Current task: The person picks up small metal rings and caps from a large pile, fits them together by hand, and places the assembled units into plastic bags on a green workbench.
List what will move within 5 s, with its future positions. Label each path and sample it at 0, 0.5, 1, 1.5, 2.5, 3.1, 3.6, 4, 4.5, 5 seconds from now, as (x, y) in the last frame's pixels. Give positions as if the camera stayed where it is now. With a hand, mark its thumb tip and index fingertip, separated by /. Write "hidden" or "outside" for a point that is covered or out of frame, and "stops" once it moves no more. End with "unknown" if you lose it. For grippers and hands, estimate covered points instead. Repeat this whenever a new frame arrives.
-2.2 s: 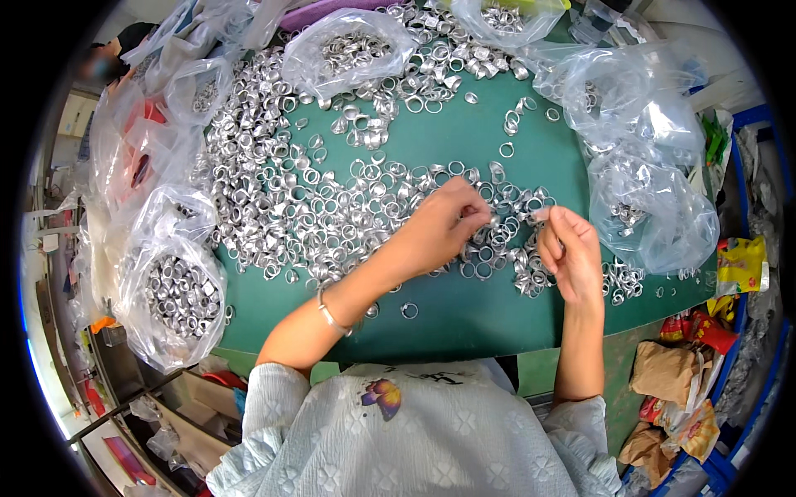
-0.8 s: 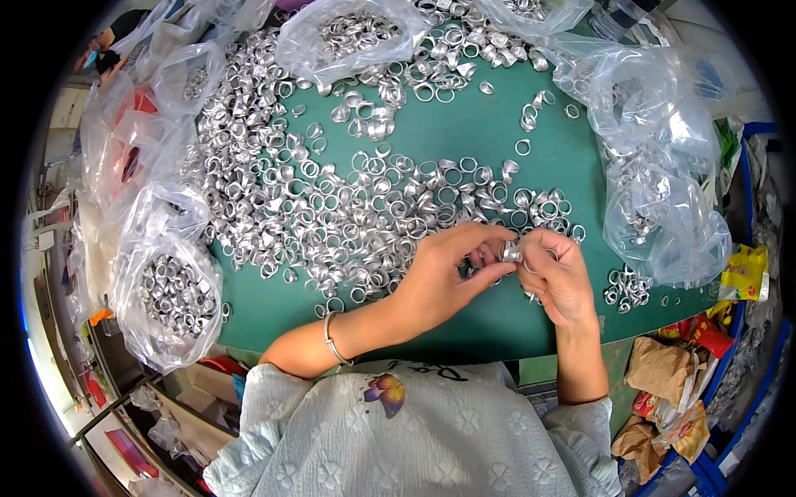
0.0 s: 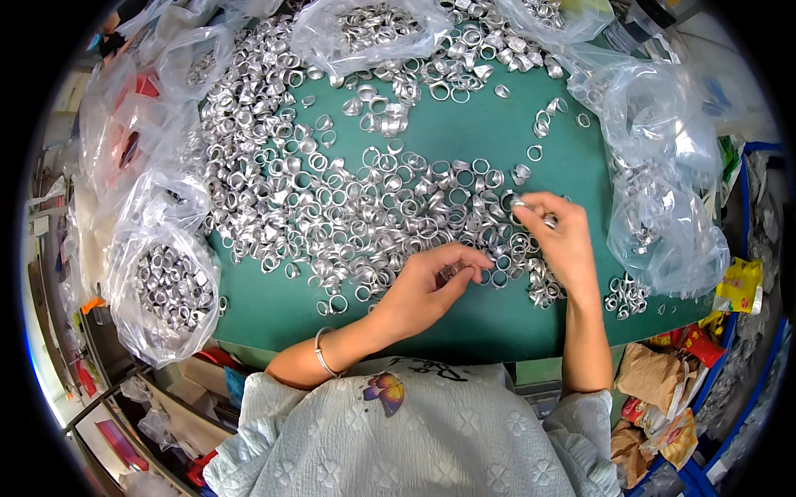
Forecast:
handful of silver rings: (445, 272) (466, 268) hidden hidden hidden hidden hidden (397, 279) (382, 321) (394, 328)
small bunch of silver rings: (550, 220) (534, 294) (538, 252) (549, 270) hidden (486, 275) (475, 284) (465, 292) (446, 319) (459, 314)
silver ring: (512, 201) (504, 261) hidden hidden hidden hidden hidden hidden hidden hidden
silver ring: hidden hidden hidden hidden hidden hidden hidden (443, 274) (409, 301) (427, 294)
left hand: (469, 274)/(488, 265) (497, 287)/(504, 245) (454, 274)/(460, 250) (433, 279)/(465, 254) (406, 298)/(425, 275) (398, 319)/(421, 304) (404, 279)/(397, 262) (408, 270)/(400, 269) (383, 293)/(394, 299) (400, 301)/(415, 304)
right hand: (513, 211)/(516, 208) (519, 261)/(496, 264) (506, 236)/(517, 222) (527, 250)/(532, 245) (484, 257)/(480, 263) (458, 257)/(468, 244) (429, 275)/(438, 268) (440, 277)/(448, 266) (406, 315)/(401, 279) (425, 304)/(422, 288)

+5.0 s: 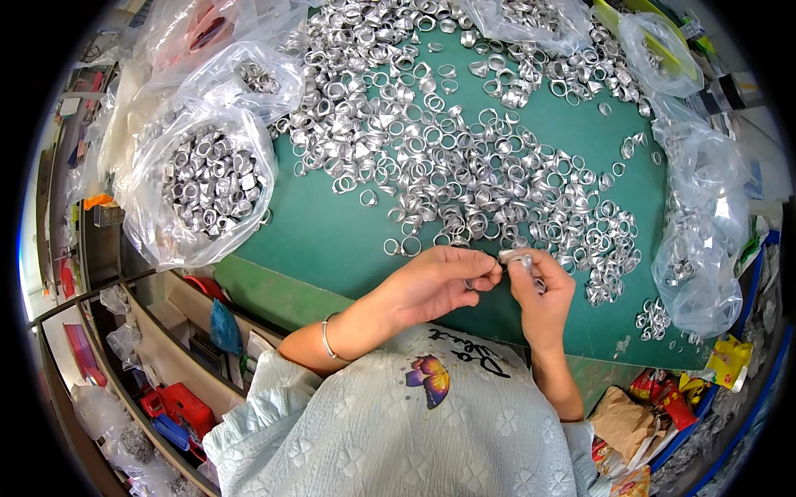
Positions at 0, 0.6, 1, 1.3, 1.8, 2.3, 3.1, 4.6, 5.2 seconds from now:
handful of silver rings: (470, 285) hidden hidden hidden (502, 214) (492, 217) (490, 223) hidden (480, 210)
small bunch of silver rings: (539, 285) (563, 234) (575, 206) (550, 176) (564, 233) (560, 237) (553, 245) (558, 172) (559, 183)
left hand: (487, 257)/(498, 265) (480, 216)/(490, 191) (470, 221)/(481, 201) (481, 182)/(489, 157) (534, 225)/(548, 186) (525, 235)/(532, 205) (531, 237)/(538, 194) (515, 209)/(532, 206) (508, 204)/(517, 182)
right hand: (509, 267)/(508, 251) (509, 213)/(511, 203) (554, 190)/(560, 191) (534, 162)/(547, 162) (552, 191)/(546, 207) (552, 201)/(540, 216) (545, 205)/(540, 221) (541, 161)/(550, 169) (527, 175)/(527, 179)

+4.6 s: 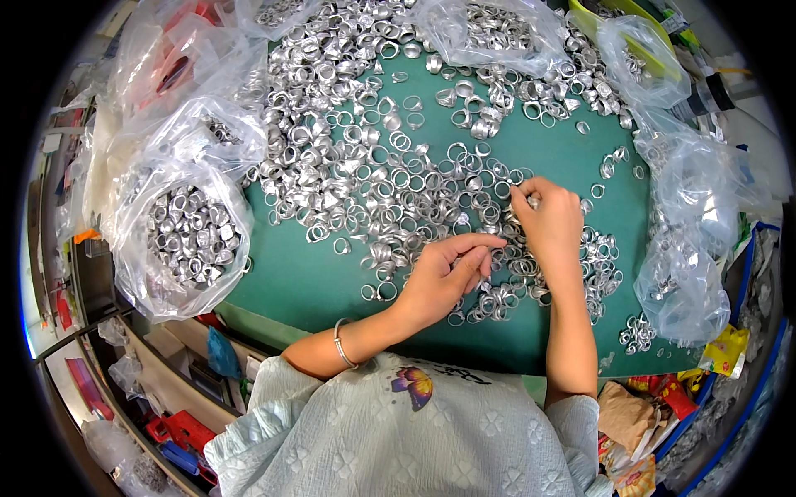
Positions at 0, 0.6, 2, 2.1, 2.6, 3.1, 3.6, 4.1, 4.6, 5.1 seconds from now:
handful of silver rings: hidden (451, 252) hidden hidden (447, 255) (440, 260) (441, 263) (448, 260) (457, 277) (415, 270)
small bunch of silver rings: (532, 200) (532, 215) (545, 202) (540, 213) (519, 262) (537, 247) (516, 187) (520, 262) (501, 255) (523, 175)
silver ring: hidden hidden hidden (482, 178) (491, 234) (476, 242) hidden hidden hidden hidden
silver ring: hidden hidden hidden hidden hidden hidden (484, 171) (482, 244) hidden hidden
left hand: (486, 249)/(504, 243) (479, 245)/(488, 220) (464, 242)/(482, 241) (459, 239)/(479, 244) (483, 256)/(486, 218) (471, 264)/(474, 233) (463, 263)/(467, 234) (487, 266)/(490, 231) (486, 270)/(493, 230) (442, 261)/(453, 247)
right hand: (515, 190)/(524, 197) (498, 209)/(499, 212) (512, 191)/(504, 183) (501, 192)/(494, 178) (512, 227)/(498, 235) (500, 231)/(503, 223) (485, 176)/(495, 169) (485, 260)/(484, 255) (511, 220)/(489, 227) (487, 177)/(490, 179)

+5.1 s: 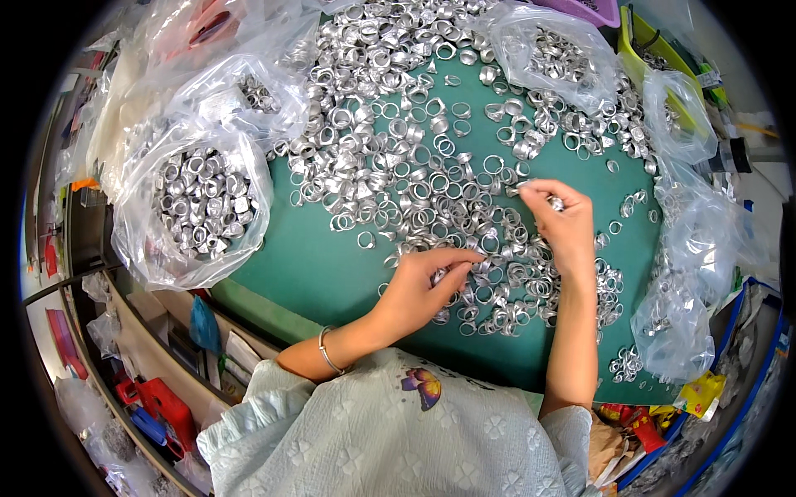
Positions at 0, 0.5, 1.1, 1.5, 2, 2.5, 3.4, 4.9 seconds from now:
handful of silver rings: (438, 276) hidden hidden hidden hidden hidden (363, 300) (389, 323)
small bunch of silver rings: (556, 203) (521, 252) (530, 272) (536, 285) (481, 271) (486, 274) (478, 279) (443, 319)
silver ring: hidden hidden hidden hidden hidden (410, 254) (375, 280) hidden
left hand: (466, 271)/(478, 259) (452, 271)/(458, 265) (435, 289)/(445, 271) (426, 295)/(429, 263) (411, 304)/(415, 296) (418, 262)/(406, 245) (373, 282)/(383, 276) (424, 324)/(426, 281)
right hand: (524, 198)/(524, 200) (496, 235)/(502, 218) (481, 268)/(480, 251) (513, 266)/(517, 254) (462, 261)/(469, 258) (461, 258)/(467, 246) (447, 269)/(446, 262) (432, 287)/(418, 287)

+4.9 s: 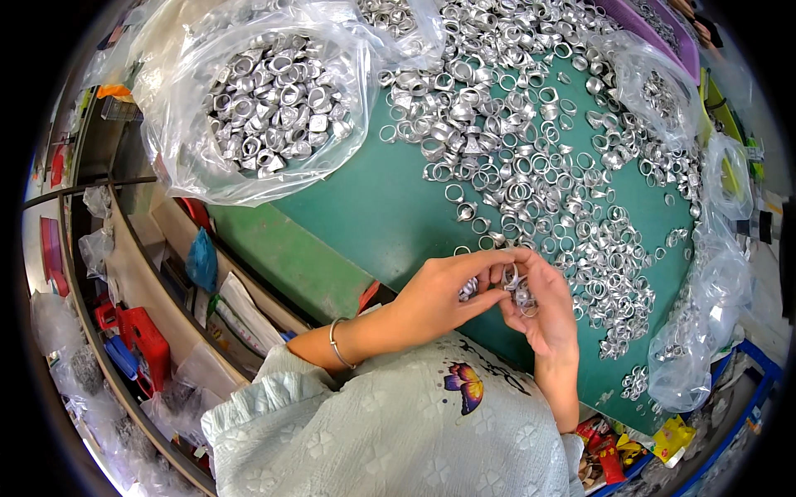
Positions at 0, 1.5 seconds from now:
handful of silver rings: (468, 290) (455, 270)
silver ring: (511, 276) (523, 261)
left hand: (502, 298)/(522, 253) (492, 286)/(503, 240)

